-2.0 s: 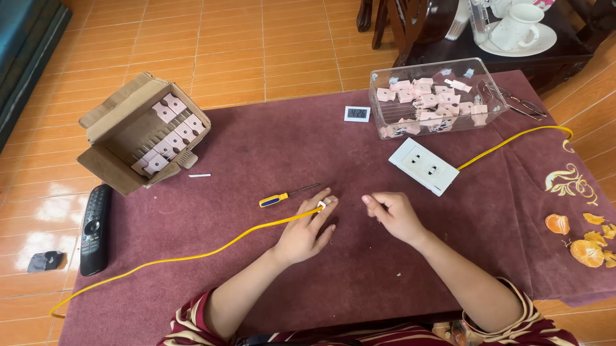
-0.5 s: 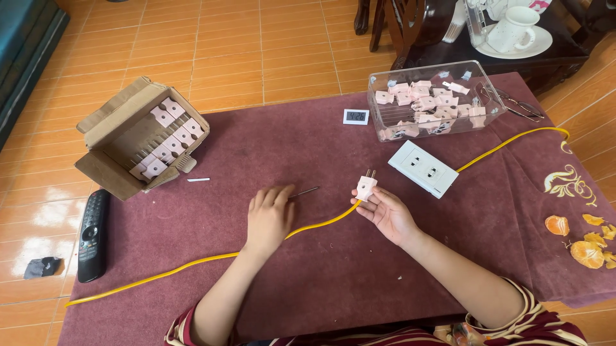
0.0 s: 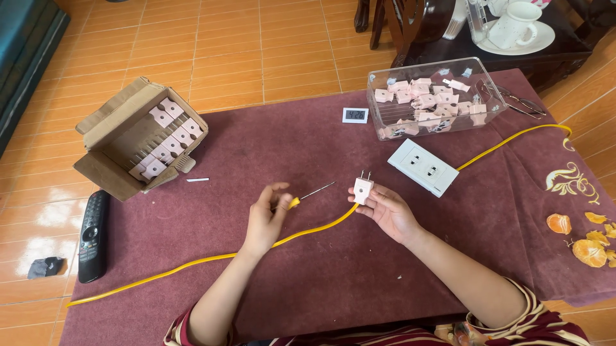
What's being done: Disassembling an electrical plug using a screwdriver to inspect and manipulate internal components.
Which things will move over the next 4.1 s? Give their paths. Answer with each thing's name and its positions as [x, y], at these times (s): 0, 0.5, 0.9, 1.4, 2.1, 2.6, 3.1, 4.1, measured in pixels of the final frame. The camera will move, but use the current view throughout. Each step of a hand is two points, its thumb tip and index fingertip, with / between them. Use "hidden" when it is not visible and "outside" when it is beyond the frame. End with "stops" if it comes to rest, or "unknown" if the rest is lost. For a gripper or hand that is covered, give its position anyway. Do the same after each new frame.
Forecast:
yellow-handled screwdriver: [297, 200] [314, 210] [314, 209] [311, 213] [311, 207] [312, 210] stops
pink plug casing half: [362, 189] [357, 197] stops
left hand: [286, 198]/[289, 186] [310, 214]/[314, 209] [305, 212]/[314, 206] [302, 208]/[312, 208] [309, 212]/[313, 199] [310, 212]/[316, 205] [312, 216]/[319, 205] [307, 210]/[314, 206]
right hand: [375, 190]/[364, 187] [368, 197]/[354, 188] [363, 202]/[358, 190] [357, 206]/[355, 194] [357, 207]/[355, 194] [359, 207]/[357, 195] [360, 200]/[360, 198] [359, 208]/[360, 199]

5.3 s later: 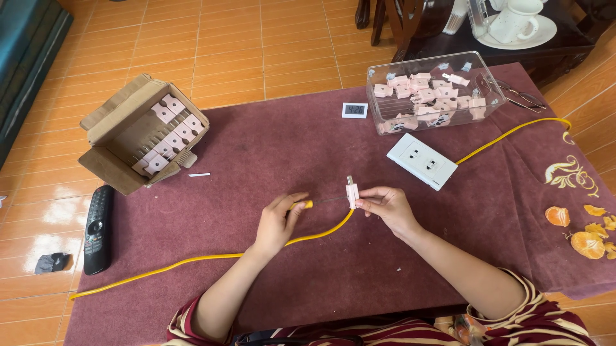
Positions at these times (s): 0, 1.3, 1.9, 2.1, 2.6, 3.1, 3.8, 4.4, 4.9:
left hand: [302, 205]/[308, 196] [309, 212]/[314, 202] [305, 208]/[312, 199] [300, 203]/[307, 209] [304, 208]/[308, 206] [307, 211]/[306, 207] [305, 208]/[304, 203] [303, 206]/[305, 199] [306, 208]/[308, 201]

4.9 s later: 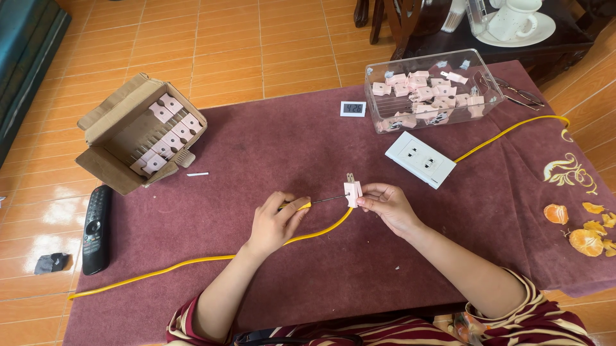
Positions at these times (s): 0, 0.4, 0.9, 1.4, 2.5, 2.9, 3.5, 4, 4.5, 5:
yellow-handled screwdriver: [307, 205] [311, 207] [308, 202] [308, 204] [301, 200] [312, 212] [317, 244] [314, 239] stops
pink plug casing half: [350, 194] [353, 192] [350, 196] [352, 195] [356, 197] [356, 204] [350, 204] [329, 203] [329, 203] [353, 183]
pink plug casing half: [358, 191] [360, 190] [358, 194] [358, 193] [363, 195] [367, 202] [371, 202] [384, 178] stops
metal plug prong: hidden hidden hidden hidden hidden hidden [356, 188] [337, 186] stops
metal plug prong: hidden hidden hidden hidden hidden hidden [359, 183] [348, 172] stops
left hand: [305, 207]/[308, 200] [305, 208]/[314, 201] [305, 208]/[311, 201] [307, 210]/[311, 194] [291, 195]/[302, 192] [317, 220]/[316, 203] [326, 236]/[321, 232] [320, 230]/[318, 226] stops
right hand: [359, 202]/[359, 192] [358, 204]/[359, 196] [357, 207]/[359, 198] [355, 207]/[359, 196] [359, 206]/[356, 185] [365, 203]/[358, 191] [363, 194]/[360, 191] [376, 186]/[377, 165] [349, 230]/[334, 202] [349, 215]/[353, 194]

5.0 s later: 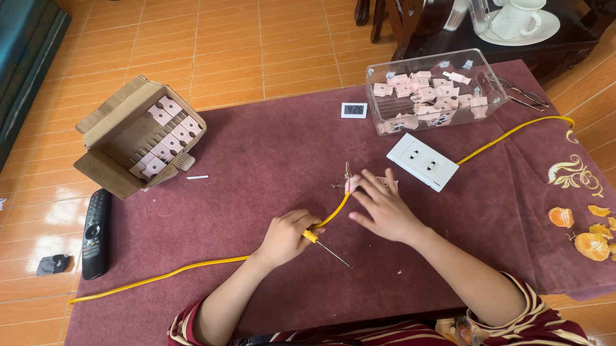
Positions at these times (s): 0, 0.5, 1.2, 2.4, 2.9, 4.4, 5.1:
yellow-handled screwdriver: [314, 238] [318, 245] [314, 209] [315, 213] [323, 239] [331, 251] [324, 242]
yellow power cable: [217, 261] [220, 261] [223, 259] [222, 262] [222, 262] [184, 226] [184, 226]
metal plug prong: [346, 170] [360, 190] [361, 197] [361, 203] [364, 198] [346, 235] [341, 231]
left hand: [321, 227]/[318, 225] [324, 234]/[321, 231] [313, 215]/[316, 206] [310, 213]/[318, 210] [324, 247]/[321, 233] [336, 240]/[343, 232] [331, 230]/[333, 230]
right hand: [349, 215]/[353, 194] [372, 190]/[362, 178] [365, 193]/[361, 189] [363, 200]/[360, 198] [369, 192]/[365, 190] [347, 238]/[341, 232] [364, 196]/[361, 179]

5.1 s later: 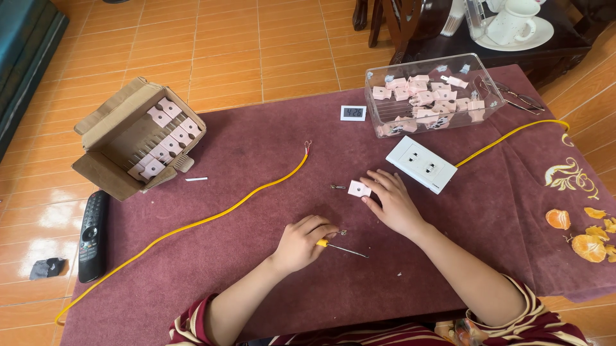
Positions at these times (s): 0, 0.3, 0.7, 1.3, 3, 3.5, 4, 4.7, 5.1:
pink plug casing half: [359, 189] [358, 193] [351, 207] stops
right hand: [364, 198]/[361, 181] [365, 200]/[365, 190] [357, 208]/[358, 205] [386, 205]/[383, 202] [571, 238]/[611, 229] outside/[584, 290] unknown

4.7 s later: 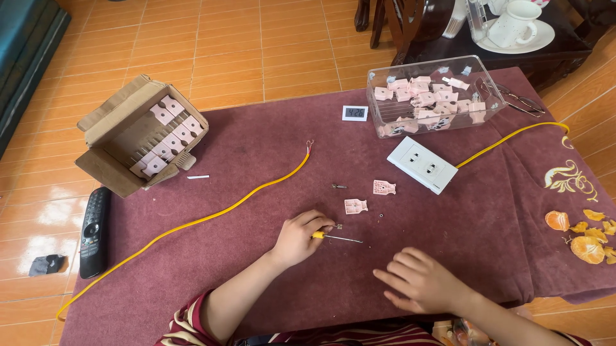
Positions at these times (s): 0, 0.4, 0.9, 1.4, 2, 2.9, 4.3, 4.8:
yellow-handled screwdriver: [321, 235] [321, 235] [308, 220] [310, 223] [311, 225] [321, 239] [322, 221] [321, 221]
pink plug casing half: [384, 187] [384, 187] [384, 187] [381, 189] [378, 190] [347, 236] [364, 193] [362, 196]
metal plug prong: [339, 227] [338, 226] [324, 210] [327, 213] [330, 216] [332, 234] [358, 185] [355, 188]
left hand: [322, 232]/[331, 224] [325, 230]/[330, 223] [317, 213]/[319, 212] [320, 215]/[322, 215] [320, 218]/[325, 217] [330, 229]/[334, 231] [319, 226]/[323, 218] [316, 223]/[322, 217]
right hand: [387, 292]/[377, 273] [376, 307]/[390, 306] [347, 207]/[347, 181] [349, 218]/[350, 191] [374, 203]/[369, 179] [337, 237]/[352, 248] [361, 199]/[365, 214] [359, 202]/[366, 218]

